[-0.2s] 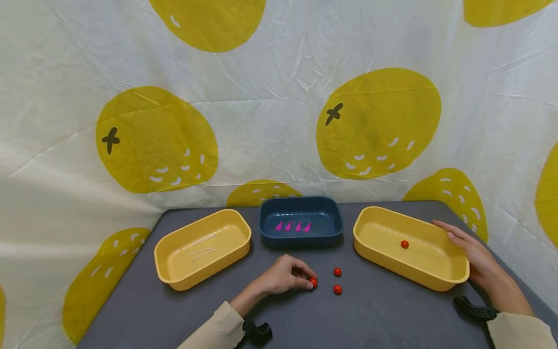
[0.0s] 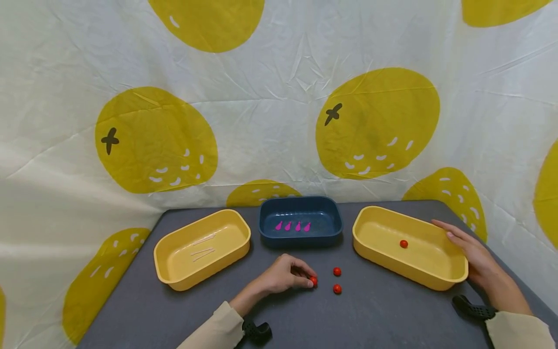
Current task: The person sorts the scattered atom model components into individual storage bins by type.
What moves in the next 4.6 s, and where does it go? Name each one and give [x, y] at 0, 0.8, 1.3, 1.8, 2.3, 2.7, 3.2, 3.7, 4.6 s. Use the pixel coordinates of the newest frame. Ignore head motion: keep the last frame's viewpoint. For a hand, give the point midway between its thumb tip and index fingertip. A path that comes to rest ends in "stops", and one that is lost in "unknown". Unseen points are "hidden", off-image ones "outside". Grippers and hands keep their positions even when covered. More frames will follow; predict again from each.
red atom ball: [314, 281] [319, 265] [330, 250] [349, 239] [375, 230] [391, 228] [399, 227] [395, 238] [393, 241]
left hand: [321, 283] [326, 266] [337, 251] [356, 240] [382, 230] [399, 229] [408, 229] [402, 239] [400, 241]

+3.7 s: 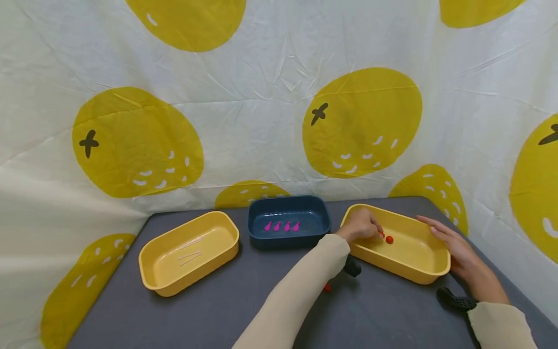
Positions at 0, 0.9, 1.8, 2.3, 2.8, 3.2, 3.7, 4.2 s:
left hand: [388, 236] [387, 239] [387, 225] [362, 234] [340, 257] [333, 261] [334, 273] [334, 273]

